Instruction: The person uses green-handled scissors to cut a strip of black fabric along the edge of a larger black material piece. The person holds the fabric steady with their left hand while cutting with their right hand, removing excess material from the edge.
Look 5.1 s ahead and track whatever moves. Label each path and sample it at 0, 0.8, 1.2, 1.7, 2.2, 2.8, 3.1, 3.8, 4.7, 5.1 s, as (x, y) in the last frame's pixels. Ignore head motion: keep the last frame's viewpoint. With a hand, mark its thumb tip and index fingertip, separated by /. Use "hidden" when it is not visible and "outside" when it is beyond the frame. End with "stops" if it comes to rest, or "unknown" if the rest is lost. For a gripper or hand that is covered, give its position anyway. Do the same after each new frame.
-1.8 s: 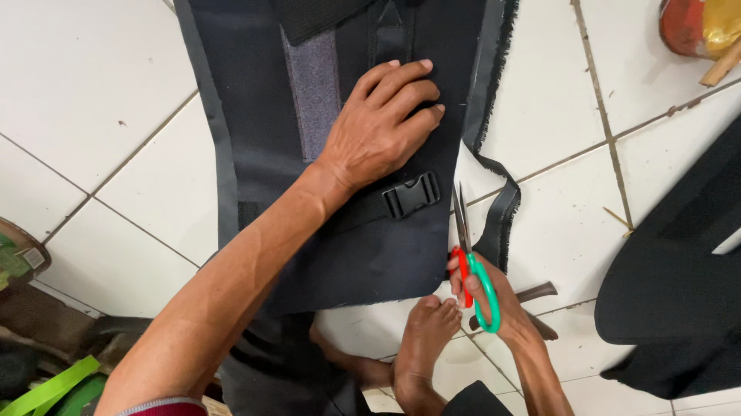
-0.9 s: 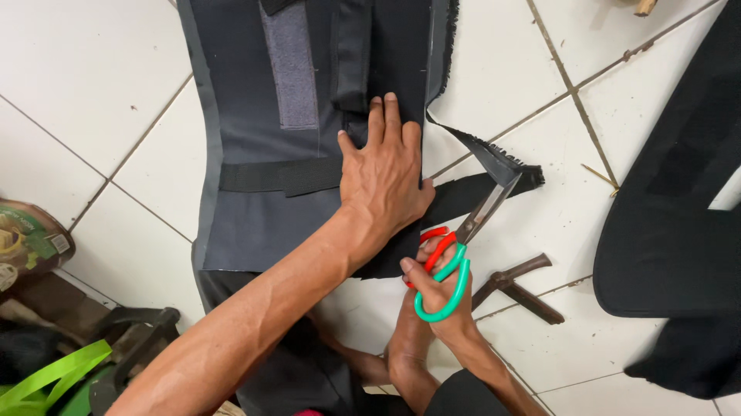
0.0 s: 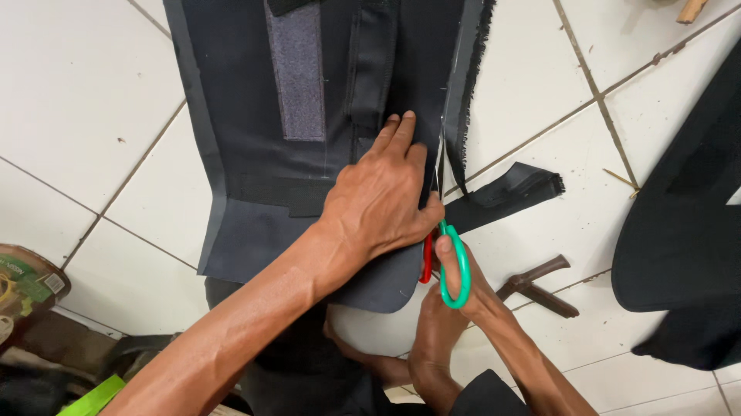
green and red handled scissors: (442, 226) (443, 196) (441, 196) (442, 183) (450, 169) (460, 147) (463, 141) (454, 145) (453, 171) (449, 201)
large black fabric panel with buckles: (326, 98) (328, 96) (328, 94) (333, 88) (335, 88) (337, 90) (339, 89) (337, 73) (327, 60) (335, 58)
left hand: (433, 201)/(413, 174) (436, 202)/(418, 164) (433, 205)/(419, 161) (441, 197)/(422, 168) (432, 212)/(423, 178) (424, 219)/(427, 167) (421, 219)/(429, 167) (469, 23)/outside (450, 11)/outside outside/(446, 12)
right hand: (442, 241)/(427, 269) (435, 225)/(440, 239) (427, 230)/(438, 239) (426, 210)/(432, 221) (437, 187)/(436, 208) (448, 164)/(442, 193) (450, 157)/(444, 187) (423, 176)/(441, 191) (456, 183)/(421, 199) (411, 232)/(419, 227)

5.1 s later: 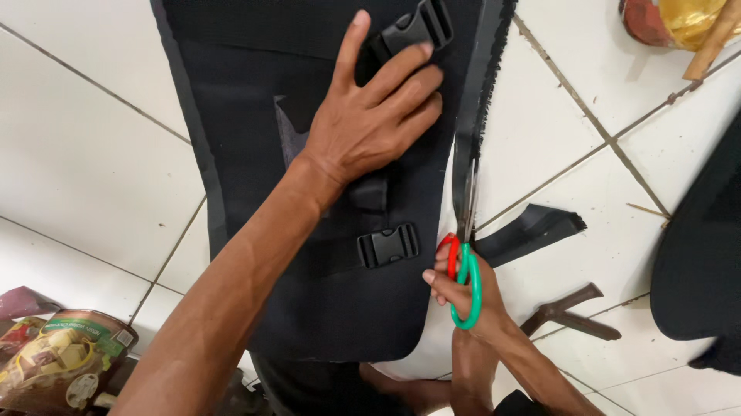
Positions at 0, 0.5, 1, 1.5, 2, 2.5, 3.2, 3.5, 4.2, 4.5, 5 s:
green and red handled scissors: (464, 245) (485, 274) (463, 263) (449, 232) (449, 233) (448, 228) (450, 208) (452, 196) (457, 187) (458, 185) (466, 172)
large black fabric panel with buckles: (330, 159) (337, 179) (332, 172) (328, 168) (327, 167) (326, 165) (327, 164) (326, 165) (327, 168) stops
left hand: (442, 89)/(431, 100) (468, 237)/(424, 191) (439, 227)/(416, 201) (438, 228)/(413, 199) (434, 230)/(413, 199) (432, 227)/(412, 199) (438, 228)/(412, 198) (430, 230)/(405, 210) (428, 240)/(404, 216) (429, 243)/(406, 218) (414, 259)/(400, 229)
right hand: (429, 280)/(437, 272) (434, 303)/(455, 291) (465, 291)/(437, 286) (442, 253)/(429, 266) (435, 254)/(425, 248) (428, 249)/(434, 261) (440, 226)/(430, 253) (441, 217)/(436, 245) (443, 205)/(449, 238) (444, 204)/(441, 234) (453, 191)/(443, 233)

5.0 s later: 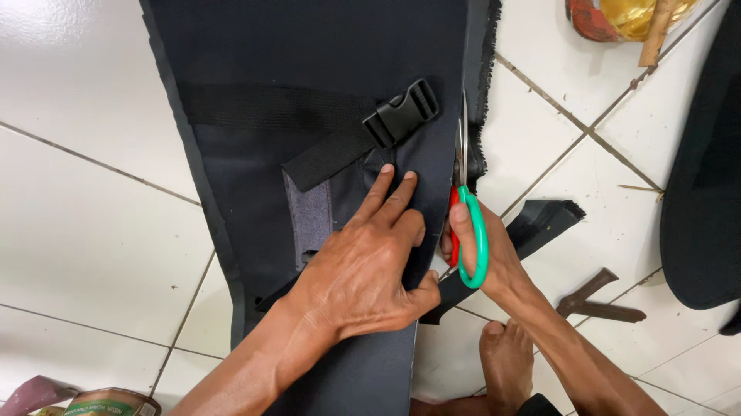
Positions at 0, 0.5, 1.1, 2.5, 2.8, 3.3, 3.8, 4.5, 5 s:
green and red handled scissors: (463, 191) (465, 185) (466, 179) (468, 190) (471, 239) (467, 285) (465, 251) (447, 239) (442, 239)
large black fabric panel with buckles: (333, 214) (331, 218) (335, 217) (325, 183) (326, 196) (333, 192) (329, 203) (319, 201) (321, 201)
left hand: (431, 282)/(412, 255) (421, 296)/(409, 265) (427, 295)/(417, 259) (434, 90)/(426, 87) (422, 118)/(428, 117) (460, 220)/(427, 167) (450, 219)/(425, 171) (449, 210)/(423, 151) (447, 209)/(423, 149)
right hand: (455, 210)/(452, 251) (459, 205)/(456, 244) (439, 205)/(463, 229) (459, 213)/(441, 224) (441, 266)/(439, 268) (424, 313)/(438, 305) (473, 275)/(433, 280) (445, 254)/(426, 301) (433, 254)/(437, 282)

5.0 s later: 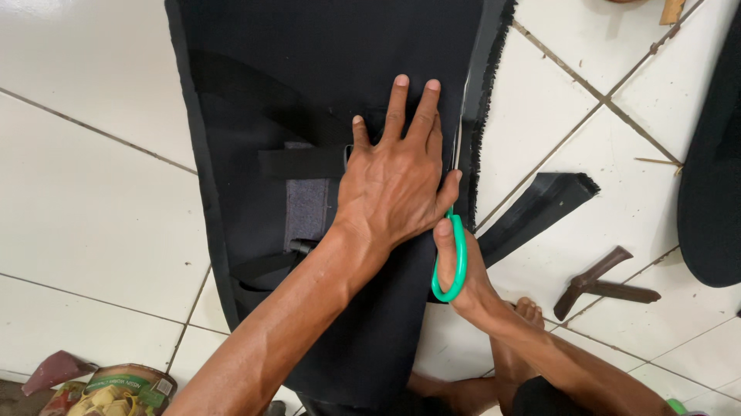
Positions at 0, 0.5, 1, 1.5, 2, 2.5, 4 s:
green and red handled scissors: (452, 213) (457, 205) (458, 198) (460, 186) (462, 175) (465, 164) (478, 131)
right hand: (443, 227)/(447, 257) (446, 217)/(455, 252) (449, 214)/(453, 246) (459, 204)/(440, 250) (461, 188)/(440, 239) (463, 172)/(445, 223) (471, 141)/(462, 195)

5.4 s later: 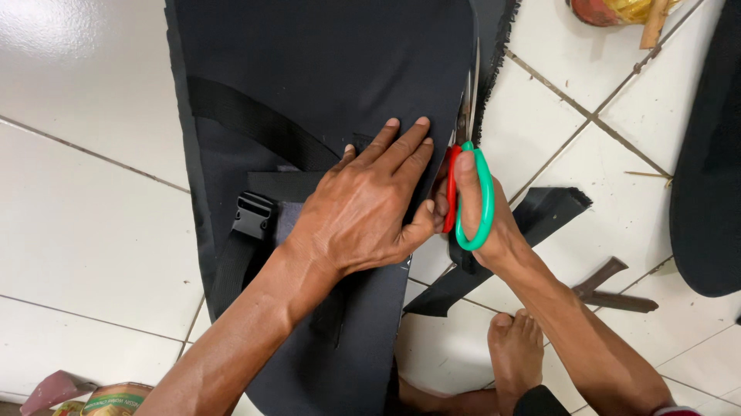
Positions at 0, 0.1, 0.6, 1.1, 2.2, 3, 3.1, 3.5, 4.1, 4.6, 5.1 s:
green and red handled scissors: (467, 146) (467, 143) (466, 143) (471, 138) (487, 126) (507, 113) (509, 114) (514, 113) (517, 129) (506, 250) (498, 254)
large black fabric panel with buckles: (322, 199) (319, 199) (319, 200) (320, 198) (317, 205) (310, 213) (308, 214) (300, 220) (287, 221) (267, 200) (281, 226)
black fabric offcut strip: (515, 237) (515, 237) (515, 237) (515, 237) (515, 237) (515, 237) (515, 237) (515, 237) (515, 237) (480, 296) (472, 294)
left hand: (426, 213)/(428, 150) (425, 214)/(428, 150) (424, 216)/(428, 150) (425, 216)/(428, 150) (419, 226)/(425, 160) (408, 236)/(417, 175) (406, 238)/(416, 176) (399, 248)/(410, 185) (382, 265)/(399, 205) (369, 284)/(395, 255) (469, 235)/(461, 199)
right hand: (465, 156)/(444, 217) (466, 153)/(446, 216) (462, 152)/(449, 214) (470, 147)/(443, 192) (495, 137)/(465, 174) (506, 128)/(495, 166) (506, 130)/(500, 166) (511, 131)/(510, 169) (512, 162)/(526, 177) (500, 269)/(518, 287) (491, 271)/(493, 287)

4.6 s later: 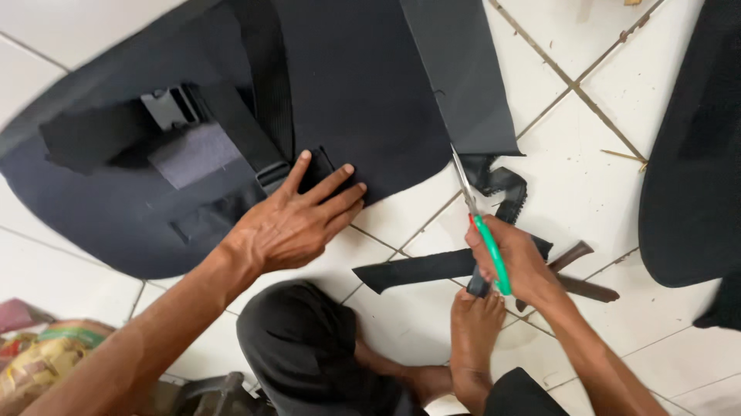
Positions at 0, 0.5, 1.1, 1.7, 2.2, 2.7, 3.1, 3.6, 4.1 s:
green and red handled scissors: (477, 220) (469, 224) (470, 229) (456, 223) (460, 222) (467, 216) (467, 208) (465, 204) (467, 199)
large black fabric panel with buckles: (237, 133) (247, 158) (237, 160) (234, 160) (235, 161) (234, 163) (232, 166) (236, 165) (243, 170)
left hand: (334, 235)/(364, 210) (441, 199)/(436, 158) (446, 182)/(438, 162) (443, 181)/(436, 162) (442, 182)/(436, 161) (440, 184)/(436, 163) (439, 195)/(435, 175) (440, 211)/(439, 193) (439, 226)/(443, 207)
right hand: (468, 238)/(484, 257) (458, 238)/(460, 258) (467, 239)/(464, 265) (449, 233)/(440, 253) (454, 232)/(451, 254) (460, 227)/(464, 250) (459, 224)/(456, 243) (457, 225)/(457, 240) (458, 213)/(454, 232)

